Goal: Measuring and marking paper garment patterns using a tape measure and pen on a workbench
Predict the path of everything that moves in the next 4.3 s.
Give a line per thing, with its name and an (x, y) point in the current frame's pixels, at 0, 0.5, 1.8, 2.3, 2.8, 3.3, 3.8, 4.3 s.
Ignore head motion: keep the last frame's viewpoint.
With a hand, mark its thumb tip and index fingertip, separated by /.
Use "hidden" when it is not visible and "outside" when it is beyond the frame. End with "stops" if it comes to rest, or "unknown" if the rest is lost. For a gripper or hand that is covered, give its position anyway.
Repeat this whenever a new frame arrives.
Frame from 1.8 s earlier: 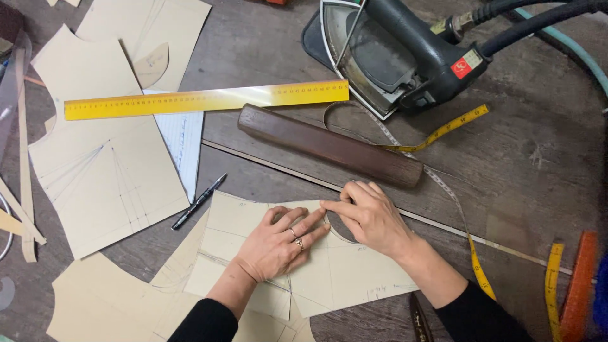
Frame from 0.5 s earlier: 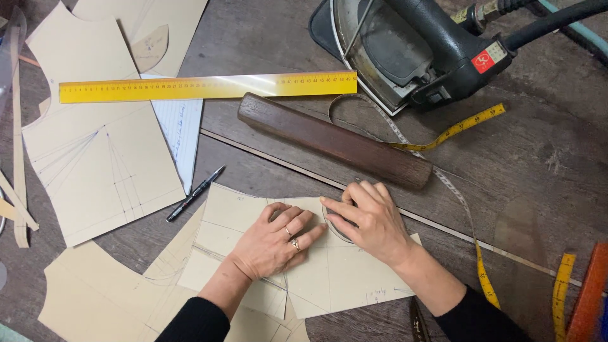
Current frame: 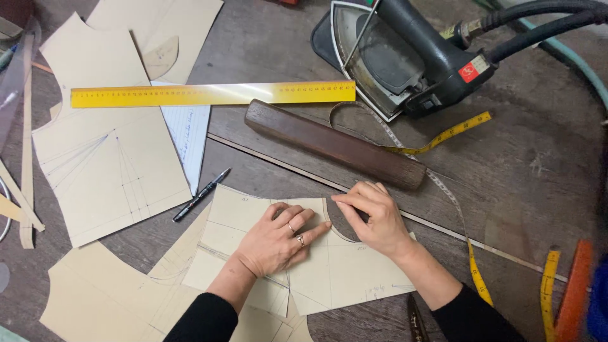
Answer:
right hand: (337, 205)/(333, 202) (350, 244)/(341, 236) (333, 206)/(332, 197) (334, 202)/(333, 198) (333, 200)/(333, 197) (342, 253)/(342, 231) (341, 259)/(346, 235) (339, 260)/(342, 238)

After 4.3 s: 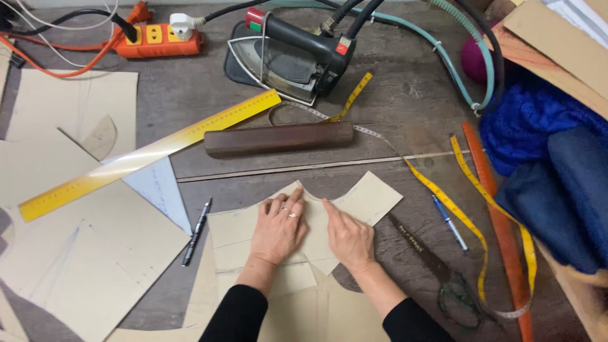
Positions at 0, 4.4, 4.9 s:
yellow and white tape measure: (442, 195) (450, 198) outside
right hand: (331, 218)/(324, 201) (391, 168)/(382, 155) outside

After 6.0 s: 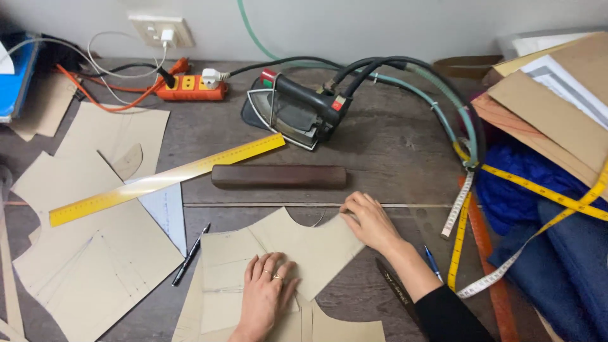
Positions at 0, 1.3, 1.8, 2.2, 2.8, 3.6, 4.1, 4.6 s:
small taped bodice pattern: (280, 256) (273, 236) stops
large plain bodice pattern: (304, 331) outside outside outside outside (291, 279) (291, 292) (292, 293)
black pen: (191, 256) (191, 256) (191, 256) (191, 256) (191, 256) (191, 256) (191, 256) (209, 223)
left hand: (296, 278)/(290, 265) outside outside outside outside outside/(152, 332) (171, 306)/(175, 287) (193, 248)/(195, 234)
right hand: (343, 217)/(342, 215) (368, 338)/(370, 326) outside outside/(346, 340) outside (336, 307)/(346, 304) (332, 318)/(345, 327) (334, 319)/(344, 329)

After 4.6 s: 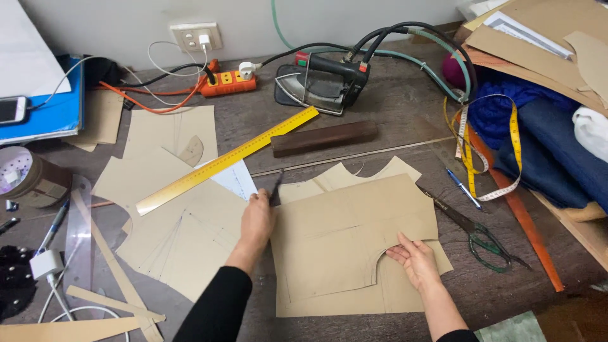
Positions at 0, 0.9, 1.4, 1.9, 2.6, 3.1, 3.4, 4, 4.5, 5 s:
large plain bodice pattern: (353, 233) (343, 235) (334, 242) (344, 232) (338, 229) (331, 256) stops
black pen: (275, 188) (258, 171) stops
large tailor's scissors: (470, 228) (470, 228) (470, 228) (456, 201) (465, 207) stops
curved brown paper offcut: (190, 150) (190, 150) (190, 150) (190, 150) (187, 160) (185, 130) (179, 110) (302, 146) (355, 230) (345, 218)
left hand: (268, 211)/(266, 200) (265, 265)/(258, 259) (260, 279)/(252, 274) (235, 241)/(234, 239) (187, 166)/(177, 157) (204, 115)/(201, 115) (166, 105)/(161, 109) (284, 232)/(296, 248) (326, 267)/(327, 289) (293, 273)/(300, 295)
right hand: (397, 236)/(407, 241) (390, 242)/(389, 250) (425, 232)/(424, 232) (455, 211)/(463, 200) (413, 209)/(420, 199) (433, 254)/(435, 256) (410, 234)/(408, 237) (390, 217)/(332, 209) (374, 232)/(356, 230) (378, 220)/(371, 208)

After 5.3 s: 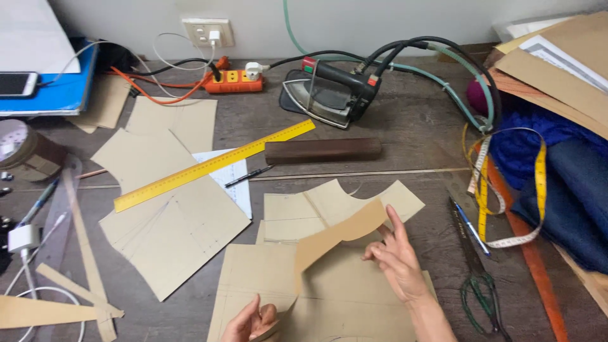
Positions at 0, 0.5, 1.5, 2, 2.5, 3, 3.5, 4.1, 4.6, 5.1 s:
bodice pattern with drawn darts: (171, 214) (171, 214) (171, 214) (171, 214) (171, 214) (171, 214) (171, 214) (172, 200) (140, 184) (358, 263)
curved brown paper offcut: (318, 247) (290, 225) (213, 240) (57, 240) (60, 231) stops
yellow ruler: (217, 163) (217, 163) (217, 163) (217, 163) (217, 163) (222, 162) (214, 123) (217, 114) stops
left hand: (259, 296)/(260, 324) (272, 327)/(269, 304) (201, 273)/(204, 272) (55, 257)/(49, 260) (195, 236)/(188, 218) (185, 184)/(190, 164) (168, 134)/(171, 124) (226, 252)/(228, 219) (135, 248)/(134, 213) outside/(279, 336)
right hand: (373, 252)/(388, 208) (360, 228)/(356, 215) (359, 249)/(346, 244) (394, 249)/(383, 245) (382, 257)/(373, 258) (382, 261)/(373, 261) (383, 265)/(375, 266) (383, 258)/(375, 257) (384, 255)/(376, 254) (392, 255)/(365, 254)

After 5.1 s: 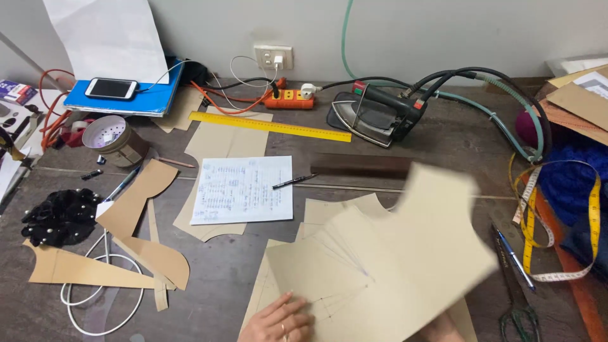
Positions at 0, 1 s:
bodice pattern with drawn darts: (389, 266) (361, 281)
left hand: (303, 330)/(309, 323) (182, 220)/(165, 216)
right hand: (423, 270)/(395, 267) (432, 302)/(433, 313)

